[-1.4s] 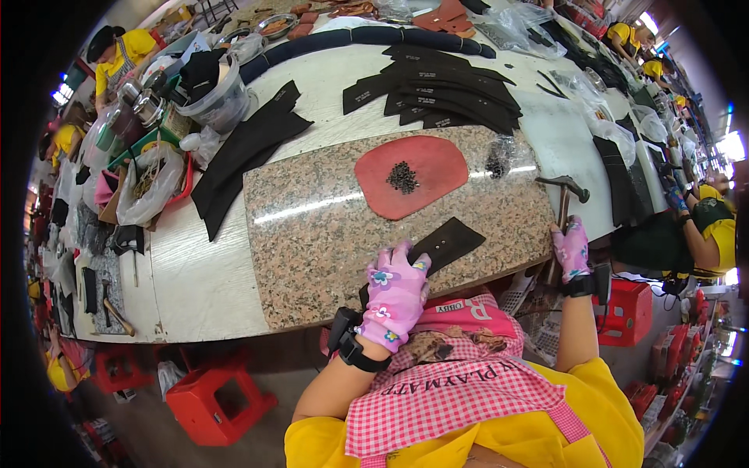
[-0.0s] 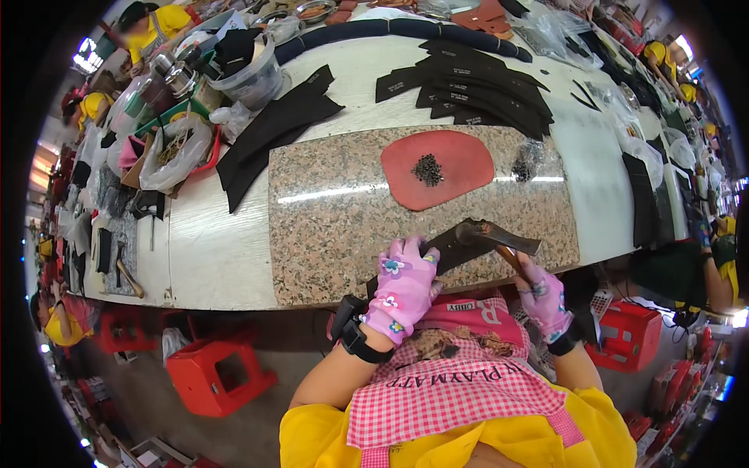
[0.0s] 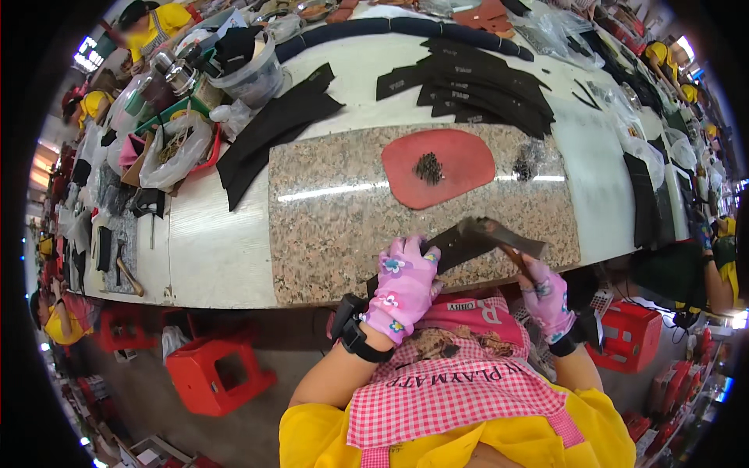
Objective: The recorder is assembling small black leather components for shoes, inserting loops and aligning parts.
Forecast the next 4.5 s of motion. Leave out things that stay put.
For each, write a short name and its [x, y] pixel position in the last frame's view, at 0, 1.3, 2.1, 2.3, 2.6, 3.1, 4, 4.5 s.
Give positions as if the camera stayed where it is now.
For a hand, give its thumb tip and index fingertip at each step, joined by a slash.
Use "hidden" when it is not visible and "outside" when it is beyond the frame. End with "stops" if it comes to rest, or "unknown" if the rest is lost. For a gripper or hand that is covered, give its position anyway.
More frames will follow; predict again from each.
claw hammer with wooden handle: [507, 247] [500, 255] [582, 210] stops
black leather strip: [435, 255] [435, 254] [491, 101] stops
black leather strip: [272, 123] [272, 123] [272, 123] [282, 115] [273, 120] [338, 175] [413, 215] [436, 207]
left hand: [433, 279]/[435, 248] [434, 283]/[431, 248] [317, 158]/[309, 139] [271, 143]/[258, 119] [263, 155]/[240, 125] [361, 238]/[337, 217] [412, 265]/[398, 243] [422, 268]/[413, 242]
right hand: [521, 276]/[523, 256] [518, 281]/[516, 266] [557, 109]/[555, 93] [581, 113]/[578, 108] [553, 164]/[555, 159] [532, 145]/[537, 141] [509, 182]/[510, 177] [438, 252]/[433, 239]

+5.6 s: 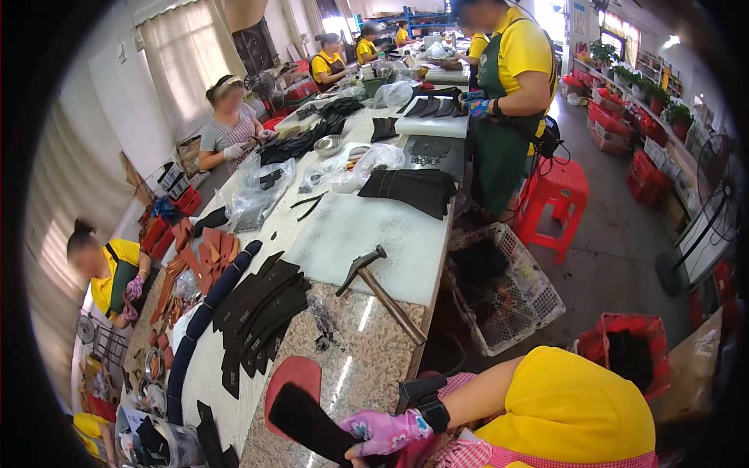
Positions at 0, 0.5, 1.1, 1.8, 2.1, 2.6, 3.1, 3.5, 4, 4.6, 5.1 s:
black leather strip: [322, 431] [339, 453] [348, 438] [351, 443] [346, 437] [352, 434] [351, 430] [351, 430] [348, 432] [345, 439] [341, 446]
left hand: [355, 454]/[352, 452] [391, 462]/[388, 457] [368, 451]/[349, 445] [378, 453]/[356, 446] [390, 436]/[368, 429] [396, 434]/[375, 426] [383, 446]/[361, 437] [380, 452]/[358, 443] [393, 444]/[360, 436] stops
right hand: [351, 458]/[338, 450] [331, 427]/[331, 416] [369, 430]/[343, 422] [356, 449]/[335, 437] outside outside outside outside [335, 362]/[330, 362] [307, 387]/[300, 382] [367, 407]/[359, 402]

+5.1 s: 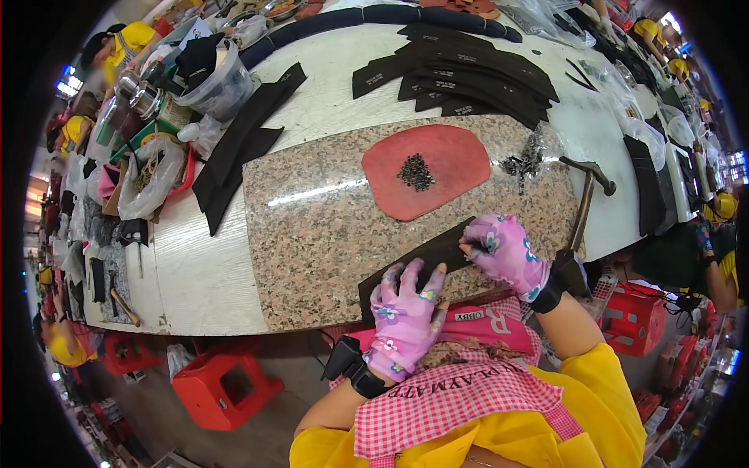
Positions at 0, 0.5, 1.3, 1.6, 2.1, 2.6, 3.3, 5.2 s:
black leather strip: [424, 263] [422, 262] [419, 259] [435, 250] [419, 247] [414, 246] [441, 257] [427, 271]
left hand: [442, 305]/[438, 267] [441, 303]/[445, 264] [450, 296]/[460, 257] [448, 285]/[439, 239] [423, 268]/[413, 234] [423, 269]/[416, 233] [441, 300]/[435, 249] [443, 303]/[438, 250]
right hand: [467, 254]/[468, 242] [471, 250]/[464, 238] [457, 248]/[449, 235] [436, 238]/[431, 229] [431, 235]/[427, 231] [431, 225]/[426, 221] [465, 181]/[462, 171] [469, 258]/[455, 244]

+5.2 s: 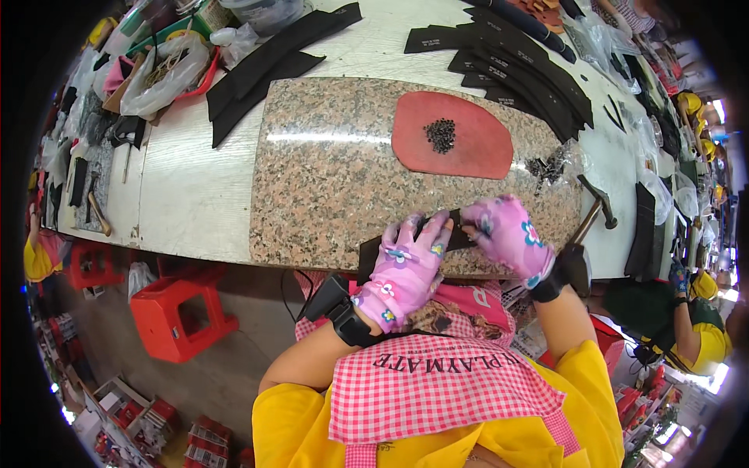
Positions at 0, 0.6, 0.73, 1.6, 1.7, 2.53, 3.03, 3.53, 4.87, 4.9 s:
claw hammer with wooden handle: [590, 220] [590, 220] [590, 220] [537, 221] [519, 235] [520, 252] [519, 248] [505, 248] hidden hidden
black leather strip: [431, 239] [440, 232] [438, 227] [428, 219] [434, 220] [432, 226] [431, 229] [431, 228] [533, 90] [533, 90]
black leather strip: [275, 53] [275, 53] [275, 53] [275, 53] [275, 53] [275, 53] [275, 53] [275, 53] [293, 45] [285, 52]
left hand: [436, 275]/[448, 221] [439, 269]/[449, 219] [436, 271]/[443, 219] [425, 254]/[429, 228] [430, 254]/[435, 227] [433, 257]/[438, 234] [430, 256]/[436, 233] [431, 259]/[437, 237] [273, 83]/[255, 72] [266, 79]/[246, 69]
right hand: [474, 238]/[466, 220] [470, 216]/[471, 200] [540, 198]/[549, 190] [534, 250]/[543, 227] [522, 264]/[524, 243] [516, 275]/[521, 260] [514, 272]/[520, 255] [508, 275]/[512, 265] [608, 133]/[607, 122] [597, 139]/[594, 127]

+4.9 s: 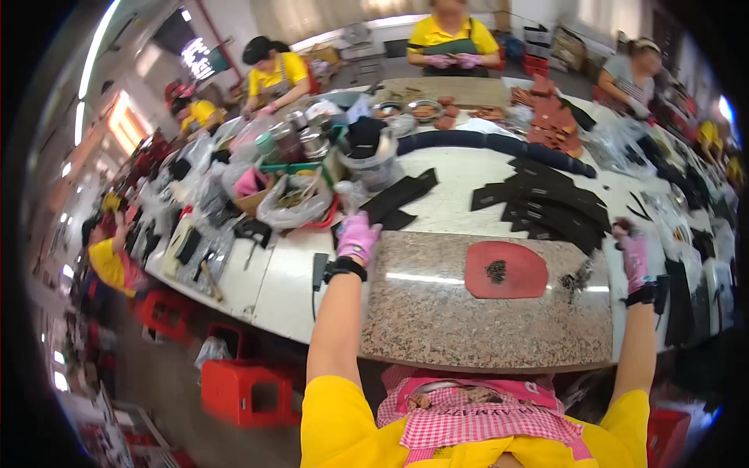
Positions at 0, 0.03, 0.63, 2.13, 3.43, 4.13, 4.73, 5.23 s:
black leather strip: [386, 201] [381, 205] [391, 199] [529, 278] [486, 327] [496, 327] stops
left hand: [376, 231]/[362, 220] [370, 226]/[355, 216] [381, 224]/[367, 210] [507, 322]/[500, 302] [493, 353]/[502, 337] stops
right hand: [613, 226]/[612, 217] [605, 235]/[603, 226] [561, 276]/[564, 276] [527, 311]/[529, 304] [507, 342]/[515, 331] [526, 274]/[526, 267] [519, 295]/[523, 287] [521, 331]/[521, 321]

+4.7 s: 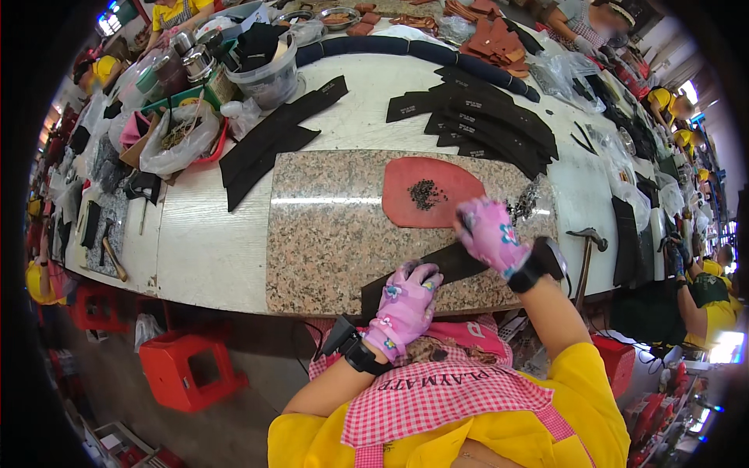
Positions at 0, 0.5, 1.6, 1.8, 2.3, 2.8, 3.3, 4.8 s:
claw hammer with wooden handle: [585, 262] [585, 262] [585, 262] [585, 262] [585, 262] [585, 262] [585, 262] [493, 278]
right hand: [456, 227]/[460, 218] [460, 270]/[460, 258] [457, 200]/[459, 197] [451, 209]/[453, 200] [457, 274]/[456, 261] [456, 260]/[452, 252] [453, 260]/[452, 246] [502, 305]/[502, 286]

